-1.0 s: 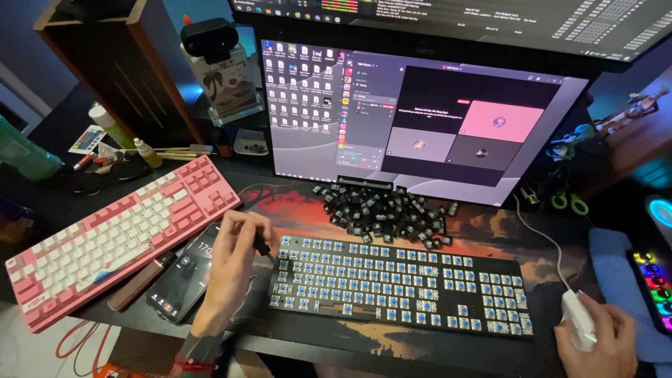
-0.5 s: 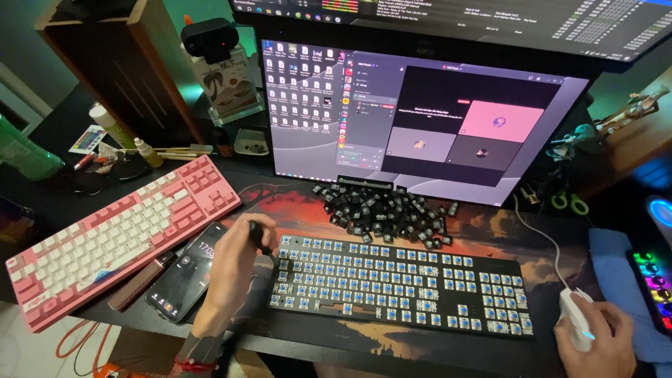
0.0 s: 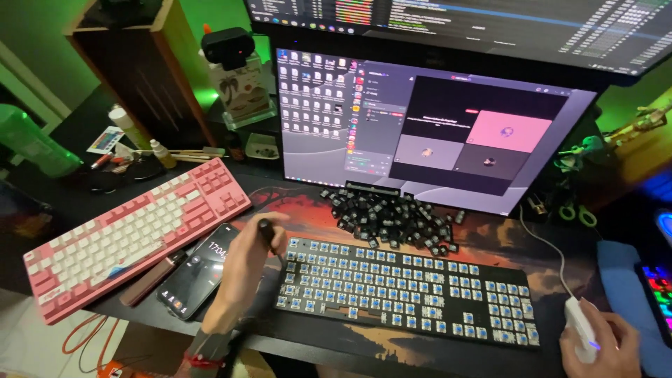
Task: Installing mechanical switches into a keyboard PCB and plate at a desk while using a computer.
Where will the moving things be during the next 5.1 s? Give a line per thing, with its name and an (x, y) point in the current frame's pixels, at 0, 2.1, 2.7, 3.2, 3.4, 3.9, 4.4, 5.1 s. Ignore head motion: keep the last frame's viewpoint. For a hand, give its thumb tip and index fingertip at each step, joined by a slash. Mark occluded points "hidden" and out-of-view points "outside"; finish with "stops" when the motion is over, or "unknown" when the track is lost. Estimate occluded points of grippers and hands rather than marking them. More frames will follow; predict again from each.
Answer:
black-handled screwdriver: (271, 238) (268, 258) (282, 263) (280, 268) (270, 263) (267, 263) (275, 270) (264, 264)
left hand: (254, 221)/(288, 222) (258, 246)/(283, 258) (276, 247)/(293, 257) (272, 250)/(288, 258) (277, 259)/(274, 252) (278, 260)/(276, 260) (271, 257)/(274, 258) (269, 257)/(268, 263)
right hand: (570, 332)/(583, 303) (579, 335)/(593, 314) (613, 330)/(624, 320) (579, 339)/(598, 309) (582, 337)/(600, 308) (579, 337)/(586, 307) stops

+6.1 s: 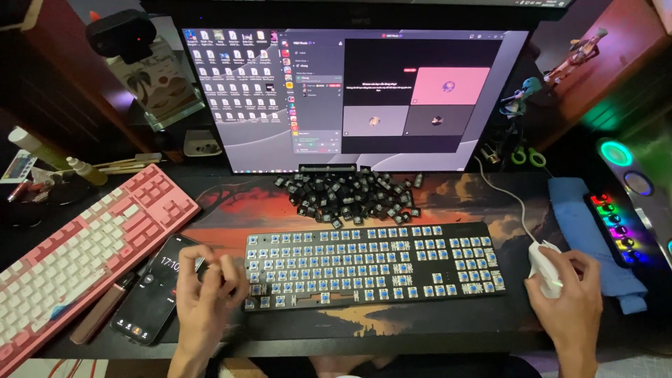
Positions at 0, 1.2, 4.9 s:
black-handled screwdriver: (217, 279) (231, 284) (323, 281)
left hand: (211, 272)/(219, 262) (217, 265)/(231, 269) (321, 267)/(332, 273)

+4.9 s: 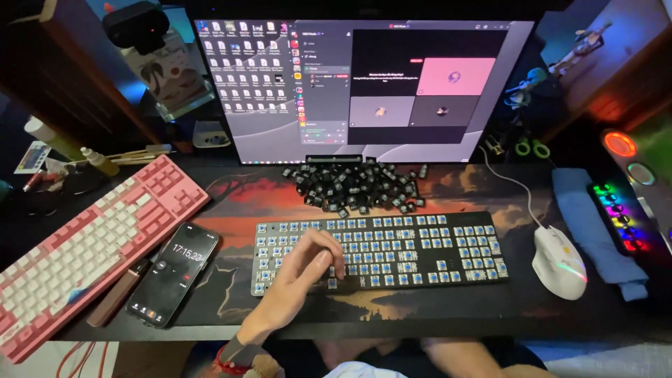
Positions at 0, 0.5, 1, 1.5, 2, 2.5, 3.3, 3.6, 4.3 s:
black-handled screwdriver: (330, 267) (346, 285) (377, 263) (404, 263) (416, 260) (413, 267) (420, 265) (416, 264) (410, 253)
left hand: (328, 254)/(338, 260) (334, 271)/(338, 271) (332, 290)/(318, 247) (338, 301)/(323, 223) stops

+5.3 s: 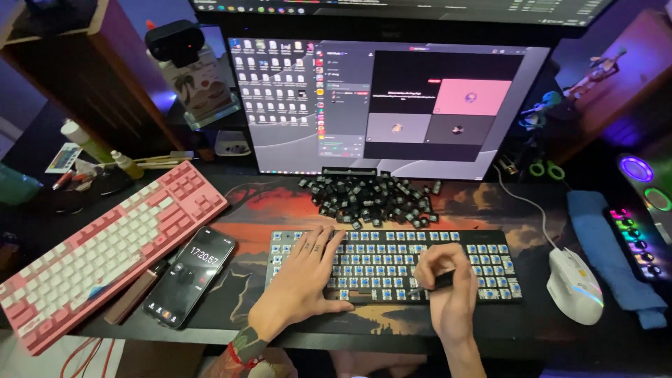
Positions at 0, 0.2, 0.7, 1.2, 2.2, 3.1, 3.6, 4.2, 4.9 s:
black-handled screwdriver: (440, 280) (439, 274) (431, 272) (428, 270) (422, 267) (420, 273) (419, 272) (418, 271) (424, 269)
left hand: (354, 309)/(342, 232) (354, 308)/(342, 232) (355, 309)/(341, 231) (355, 311)/(343, 229) (355, 310)/(336, 231) (346, 308)/(326, 245) (336, 311)/(337, 282) (335, 310)/(336, 279) (334, 308)/(336, 276)
right hand: (456, 258)/(426, 263) (468, 260)/(431, 268) (436, 265)/(423, 269) (449, 252)/(421, 257) (440, 257)/(420, 237) (443, 262)/(409, 269) (436, 257)/(412, 264) (434, 254)/(417, 262) (434, 257)/(420, 259)

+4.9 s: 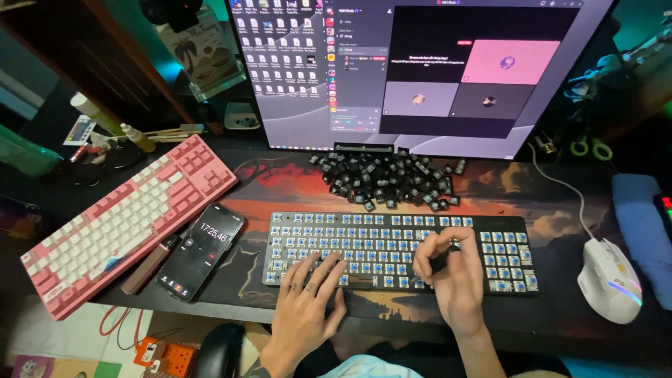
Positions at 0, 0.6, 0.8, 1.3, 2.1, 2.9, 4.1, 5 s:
left hand: (343, 292)/(345, 260) (342, 292)/(345, 264) (339, 293)/(343, 265) (337, 294)/(343, 261) (336, 295)/(341, 264) (334, 293)/(339, 263) (339, 294)/(340, 262) (323, 298)/(327, 283)
right hand: (453, 249)/(436, 249) (443, 250)/(430, 252) (442, 250)/(432, 244) (463, 240)/(424, 245) (450, 240)/(439, 246) (481, 237)/(431, 253) (471, 237)/(428, 231) (441, 257)/(434, 249)

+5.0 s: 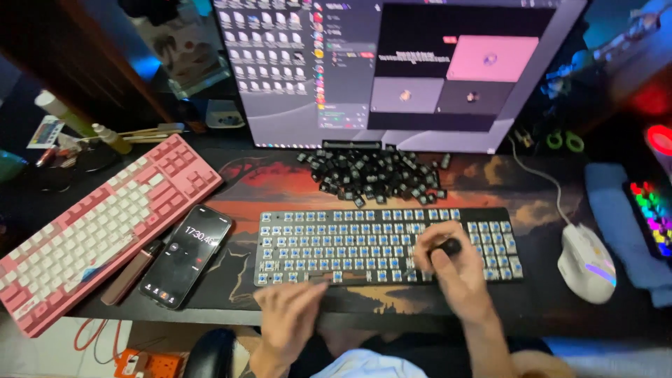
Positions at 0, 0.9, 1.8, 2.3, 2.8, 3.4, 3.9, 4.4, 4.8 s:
black-handled screwdriver: (444, 251) (515, 191) (507, 197) (501, 186) (505, 187) (504, 187) (500, 188) stops
left hand: (319, 297)/(323, 282) (291, 257)/(274, 230) stops
right hand: (436, 250)/(428, 242) (512, 184)/(511, 197) (545, 173)/(517, 164) (540, 166)/(509, 159) (545, 166)/(503, 170) (533, 164)/(514, 167) (532, 165)/(511, 171) (543, 164)/(514, 173) (531, 164)/(512, 172)

